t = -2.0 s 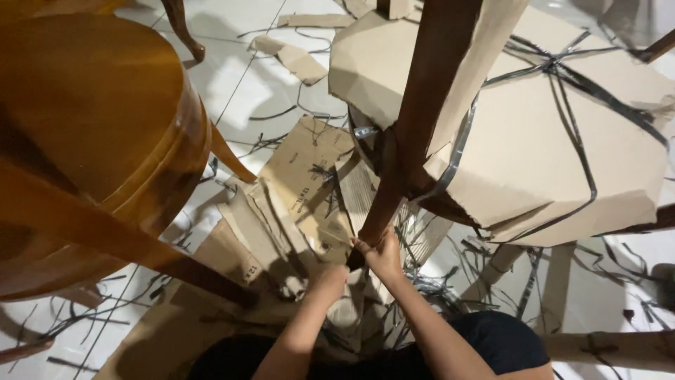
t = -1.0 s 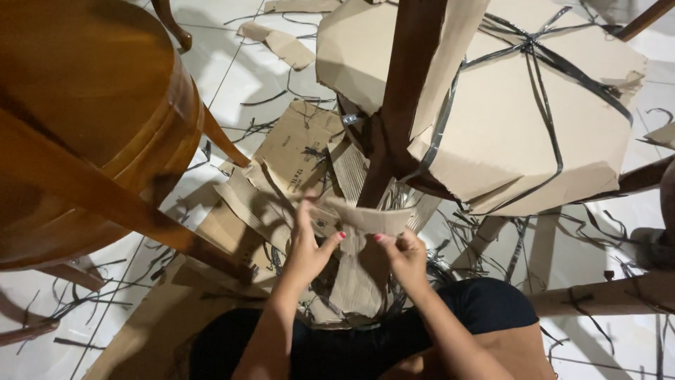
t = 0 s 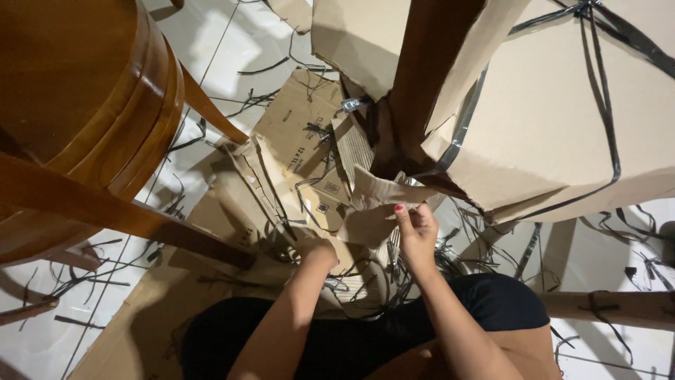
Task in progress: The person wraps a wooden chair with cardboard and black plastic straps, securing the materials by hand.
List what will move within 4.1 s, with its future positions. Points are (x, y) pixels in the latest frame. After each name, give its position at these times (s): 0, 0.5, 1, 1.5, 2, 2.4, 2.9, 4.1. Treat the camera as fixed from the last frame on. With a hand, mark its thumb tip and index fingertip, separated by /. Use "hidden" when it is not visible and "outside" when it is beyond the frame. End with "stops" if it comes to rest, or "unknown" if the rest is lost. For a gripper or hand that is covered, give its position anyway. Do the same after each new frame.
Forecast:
black plastic strap: hidden hidden hidden hidden hidden (379, 237) (395, 245) (368, 232)
left hand: (327, 259)/(320, 252) (364, 248)/(354, 228) (376, 213)/(336, 192) (372, 203)/(356, 193) (370, 206)/(345, 202) (370, 205)/(345, 226) (364, 213)/(366, 210) (361, 269)/(344, 290)
right hand: (399, 205)/(401, 204) (385, 204)/(394, 213) (397, 201)/(401, 203) (389, 204)/(393, 204) (384, 254)/(384, 251) (372, 253)/(375, 250) (413, 246)/(405, 246) (381, 235)/(375, 222)

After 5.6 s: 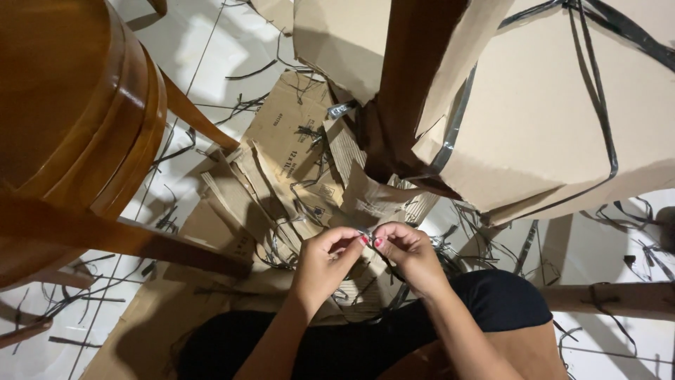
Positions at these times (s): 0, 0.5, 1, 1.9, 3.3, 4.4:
black plastic strap: (370, 239) (371, 241) (364, 225) (411, 248) (399, 178) (378, 181)
left hand: (365, 242)/(362, 236) (371, 240)/(366, 233) (350, 220)/(353, 224) (393, 202)/(335, 169) (360, 193)/(343, 188) (335, 184)/(337, 175)
right hand: (371, 240)/(370, 237) (375, 242)/(373, 241) (390, 241)/(386, 241) (444, 262)/(458, 276) (442, 202)/(442, 216) (401, 232)/(413, 238)

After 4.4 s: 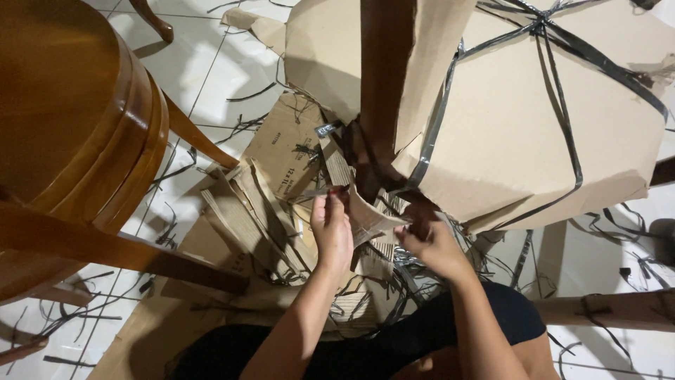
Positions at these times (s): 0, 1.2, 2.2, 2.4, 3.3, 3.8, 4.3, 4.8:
small brown cardboard piece: (369, 220) (375, 208) (367, 212) (365, 212) (386, 200) (379, 197) stops
black plastic strap: (378, 195) (366, 199) (347, 207) (342, 205) (374, 204) (372, 204) (377, 205) (392, 214)
left hand: (337, 198)/(338, 190) (356, 218)/(364, 218) (344, 210)/(348, 215) (330, 219)/(331, 227) (381, 229)/(389, 230) (390, 227)/(391, 219) (387, 225)/(392, 218) (381, 229)/(385, 232)
right hand: (400, 244)/(412, 250) (357, 195)/(371, 192) (369, 195)/(377, 188) (370, 197)/(378, 184) (412, 207)/(424, 210) (426, 216)/(421, 210) (416, 226)/(410, 225) (404, 231)/(393, 241)

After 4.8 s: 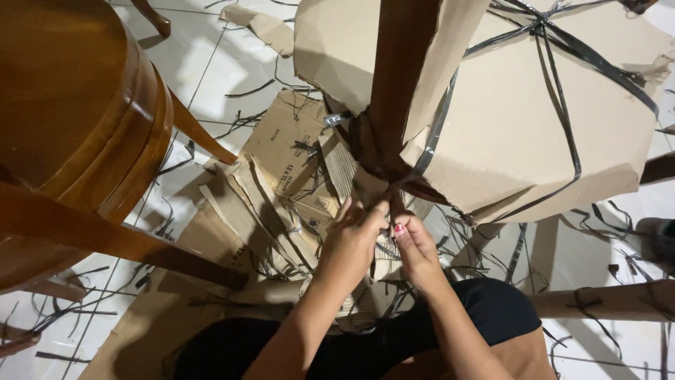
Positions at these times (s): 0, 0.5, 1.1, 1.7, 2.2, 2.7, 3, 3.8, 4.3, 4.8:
black plastic strap: (388, 209) (380, 231) (376, 226) (375, 219) (367, 211) (365, 205) (373, 208) stops
left hand: (377, 224)/(381, 227) (373, 234)/(385, 230) (361, 224)/(376, 217) (367, 210)/(371, 210) (362, 209)/(371, 207) (365, 214)/(361, 190) (369, 212)/(341, 185) (356, 206)/(362, 208) (345, 197)/(348, 199) (365, 212)/(357, 203)
right hand: (399, 225)/(389, 235) (384, 244)/(373, 226) (383, 230)/(374, 240) (373, 233)/(369, 240) (375, 223)/(372, 221) (379, 214)/(362, 208) (379, 213)/(373, 211) (379, 227)/(382, 233) (408, 229)/(407, 237) (390, 211)/(384, 216)

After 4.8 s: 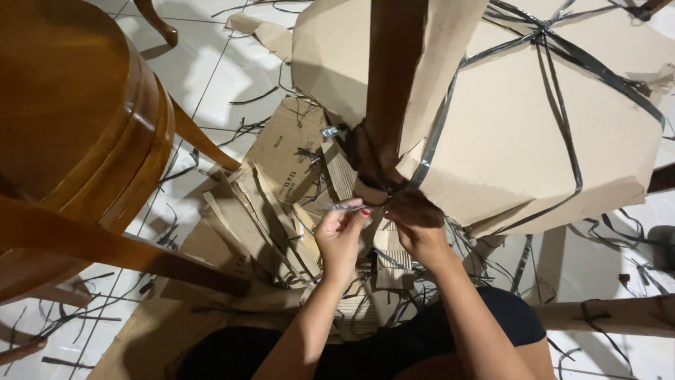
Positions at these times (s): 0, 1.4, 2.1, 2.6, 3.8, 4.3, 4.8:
black plastic strap: (372, 206) (370, 209) (372, 210) (371, 209) (374, 209) (358, 200) (358, 200)
left hand: (367, 210)/(359, 201) (363, 206)/(366, 206) (359, 222)/(358, 202) (366, 213)/(344, 194) (359, 215)/(345, 215) (309, 239)/(307, 224) (336, 321)/(329, 301)
right hand: (391, 208)/(385, 214) (387, 223)/(377, 222) (382, 215)/(374, 220) (371, 213)/(373, 213) (388, 206)/(385, 212) (375, 242)/(384, 224) (322, 301)/(315, 286)

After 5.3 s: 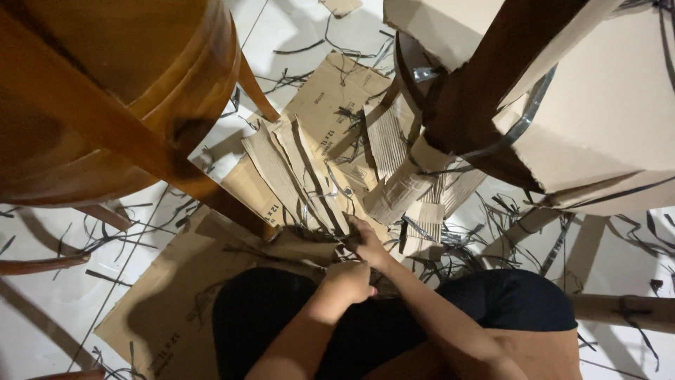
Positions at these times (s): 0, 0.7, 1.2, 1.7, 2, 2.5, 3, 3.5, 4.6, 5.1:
small brown cardboard piece: (408, 182) (408, 182) (408, 182) (408, 182) (414, 174) (423, 162) (444, 172) stops
black plastic strap: (350, 253) (401, 231) (401, 229) (417, 206) (423, 202) (459, 191) (412, 181) (394, 175) (412, 203) (407, 203)
left hand: (371, 290)/(361, 273) (383, 227)/(380, 238) (387, 216)/(385, 225) (380, 207)/(375, 201) (395, 190)/(383, 172) (409, 193)/(389, 172) (376, 200)/(385, 173) (362, 168)/(362, 157) (401, 202)/(413, 205) (392, 203)/(402, 199)
right hand: (344, 246)/(343, 216) (425, 238)/(418, 237) (416, 237)/(414, 228) (458, 222)/(453, 224) (469, 225)/(462, 225) (489, 219)/(490, 230) (445, 190)/(443, 186) (427, 192)/(425, 191) (414, 216)/(407, 213) (406, 208)/(410, 200)

